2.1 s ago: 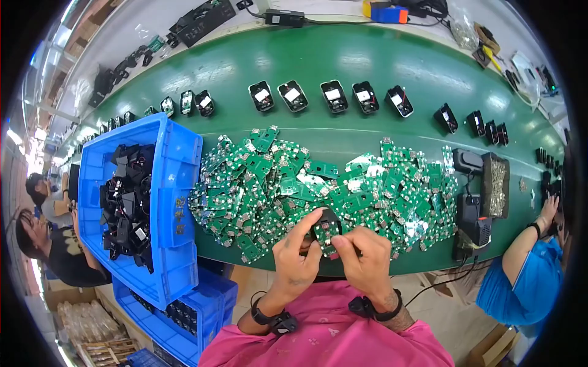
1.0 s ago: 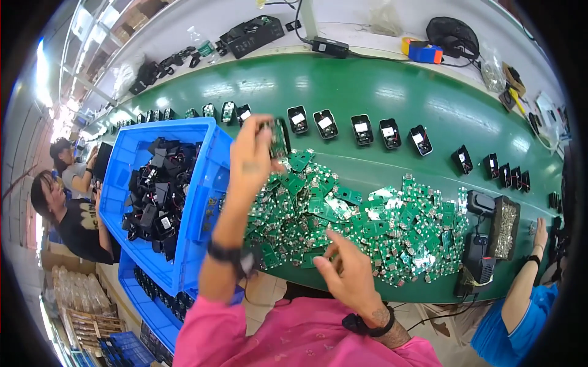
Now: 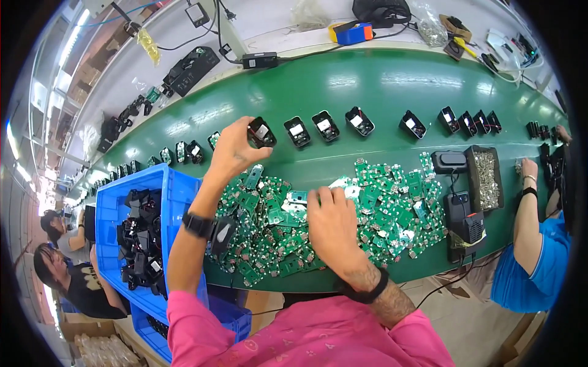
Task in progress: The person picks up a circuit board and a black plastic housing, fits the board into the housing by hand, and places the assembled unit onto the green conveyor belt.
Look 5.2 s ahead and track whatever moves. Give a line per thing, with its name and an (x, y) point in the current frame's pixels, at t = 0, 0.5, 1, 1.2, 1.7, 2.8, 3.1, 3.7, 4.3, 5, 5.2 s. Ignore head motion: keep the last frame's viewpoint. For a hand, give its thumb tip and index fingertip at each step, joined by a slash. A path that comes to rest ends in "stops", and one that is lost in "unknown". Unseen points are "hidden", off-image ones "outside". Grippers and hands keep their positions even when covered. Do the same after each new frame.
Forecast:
black plastic housing: (261, 133) (285, 238) (309, 246) (309, 245) (306, 243) (312, 239) (312, 241) (301, 234) (306, 238) stops
green circuit board: hidden (318, 212) (315, 246) (316, 244) (317, 241) (311, 248) (312, 251) (307, 248) (313, 248) stops
left hand: (268, 152)/(257, 121) (301, 263)/(279, 214) (317, 267)/(303, 225) (316, 269)/(300, 225) (310, 266)/(296, 225) (316, 255)/(307, 227) (317, 256)/(311, 228) (308, 252)/(292, 223) (310, 259)/(306, 229) (310, 260)/(305, 228) (308, 261)/(307, 233)
right hand: (318, 214)/(314, 200) (333, 203)/(329, 207) (329, 226)/(325, 235) unknown

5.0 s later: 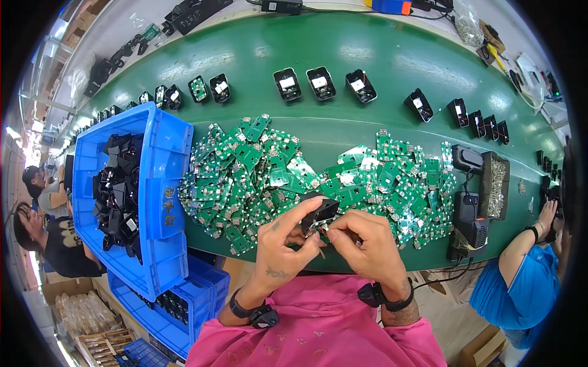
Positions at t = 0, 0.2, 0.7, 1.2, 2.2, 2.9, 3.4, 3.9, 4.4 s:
black plastic housing: (319, 212) (320, 213) (320, 212) (316, 209) (328, 211) (321, 210) (319, 208) (229, 90) hidden
green circuit board: (322, 224) (323, 226) (326, 222) (323, 226) (331, 223) (322, 217) (318, 215) (229, 90) hidden
left hand: (314, 236)/(315, 198) (311, 237)/(316, 205) (315, 232)/(324, 206) (304, 233)/(290, 191) (315, 224)/(312, 193) (319, 213)/(313, 192) (315, 208)/(312, 191) (226, 87)/(228, 79) (250, 85)/(246, 58)
right hand: (332, 234)/(336, 233) (332, 234)/(335, 233) (333, 229)/(335, 230) (326, 225)/(330, 227) (340, 228)/(343, 237) (336, 213)/(344, 220) (326, 211)/(325, 184) (291, 230)/(297, 196) (385, 188)/(394, 178)

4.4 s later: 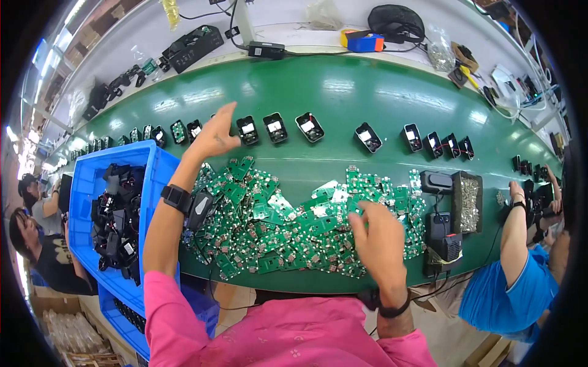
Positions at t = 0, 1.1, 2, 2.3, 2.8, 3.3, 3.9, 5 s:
black plastic housing: (247, 130) (310, 243) (308, 232) (311, 232) (309, 235) (307, 239) (305, 239) (300, 247)
green circuit board: hidden (321, 242) (320, 246) (317, 242) (312, 246) (311, 251) (312, 252) (302, 254)
left hand: (237, 129)/(234, 104) (317, 261)/(311, 220) (314, 259)/(305, 217) (313, 255)/(312, 217) (310, 255)/(309, 220) (303, 262)/(313, 224) (306, 262)/(316, 226) (301, 262)/(300, 229)
right hand: (354, 217)/(362, 208) (341, 240)/(333, 228) (333, 247)/(328, 234) (328, 242)/(331, 233) (323, 250)/(323, 248) (322, 261)/(327, 262) (320, 260)/(323, 260) (307, 254)/(312, 258)

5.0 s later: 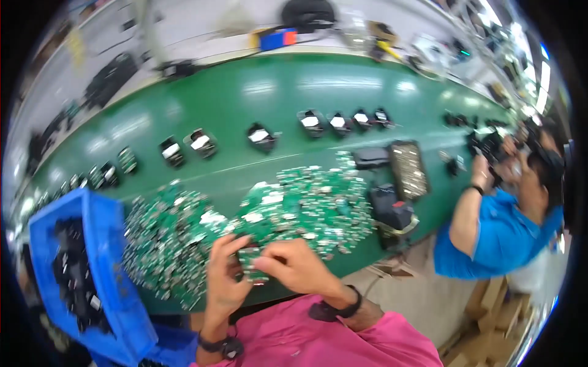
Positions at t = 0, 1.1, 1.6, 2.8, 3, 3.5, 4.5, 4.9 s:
black plastic housing: (248, 257) (253, 249) (229, 239) (235, 253) (237, 254) (231, 242) (141, 155) (139, 155)
green circuit board: (252, 263) (255, 252) (229, 241) hidden hidden hidden (141, 154) (139, 154)
black plastic housing: (172, 152) (172, 152) (172, 152) (172, 152) (172, 152) (172, 152) (172, 152) (146, 150)
left hand: (254, 271)/(242, 239) (251, 251)/(247, 235) (225, 237)/(226, 230) (239, 262)/(228, 238) (247, 264)/(235, 239) (237, 250)/(227, 223) (148, 165)/(133, 143) (159, 165)/(145, 142)
right hand: (256, 263)/(262, 265) (261, 251)/(258, 229) (245, 254)/(240, 216) (249, 267)/(239, 242) (251, 269)/(240, 247) (244, 261)/(238, 244) (287, 239)/(287, 221) (290, 223)/(281, 198)

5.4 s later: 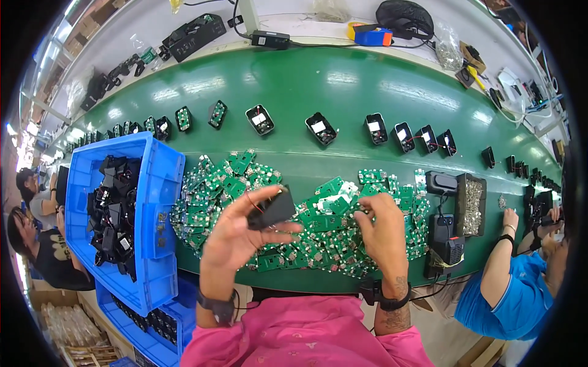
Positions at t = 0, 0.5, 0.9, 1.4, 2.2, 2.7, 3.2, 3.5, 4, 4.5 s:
black plastic housing: (271, 208) (316, 230) (309, 226) (309, 228) (313, 231) (314, 230) (300, 227) (303, 230) (305, 229) (296, 229)
green circuit board: (365, 209) (330, 231) (321, 240) (324, 236) (316, 240) (311, 240) (307, 240) (309, 243) (314, 241) (309, 236)
left hand: (245, 223)/(277, 187) (320, 243)/(325, 233) (315, 243)/(321, 235) (313, 245)/(319, 238) (317, 253)/(307, 206) (314, 244)/(312, 211) (302, 247)/(297, 212) (304, 250)/(302, 214) (306, 249)/(311, 218) (306, 242)/(302, 209)
right hand: (361, 218)/(365, 203) (351, 227)/(353, 221) (337, 236)/(338, 229) (336, 233)/(334, 229) (327, 238)/(332, 233) (322, 239)/(319, 239) (320, 247)/(322, 245) (321, 251)/(323, 249) (321, 252)/(323, 250) (320, 243)/(322, 240)

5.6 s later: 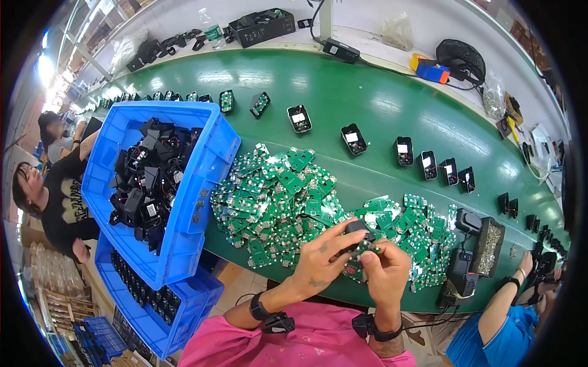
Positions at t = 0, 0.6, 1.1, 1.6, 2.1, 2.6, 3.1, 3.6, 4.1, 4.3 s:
black plastic housing: (358, 235) (364, 243) (362, 241) (362, 240) (340, 174) (320, 114) stops
green circuit board: (366, 248) (361, 253) (360, 246) (362, 244) (338, 173) (320, 112) stops
black plastic housing: (354, 139) (354, 139) (354, 139) (354, 139) (354, 139) (354, 139) (347, 136) (387, 262) (379, 255) (380, 252)
green circuit board: hidden hidden hidden hidden hidden hidden (398, 218) (404, 232) (395, 250) (392, 251)
left hand: (348, 253)/(361, 231) (342, 250)/(359, 226) (352, 245)/(353, 222) (352, 238)/(353, 222) (327, 170)/(329, 156) (315, 114)/(307, 93) (343, 149)/(335, 119) (384, 281)/(384, 260) (380, 264)/(375, 252) (385, 262)/(375, 252)
right hand: (360, 253)/(362, 258) (363, 251)/(362, 256) (359, 241)/(365, 236) (360, 239)/(365, 218) (351, 241)/(362, 218) (377, 230)/(391, 221) (392, 225)/(404, 218) (417, 242)/(421, 229) (403, 264)/(408, 253) (400, 264)/(404, 254)

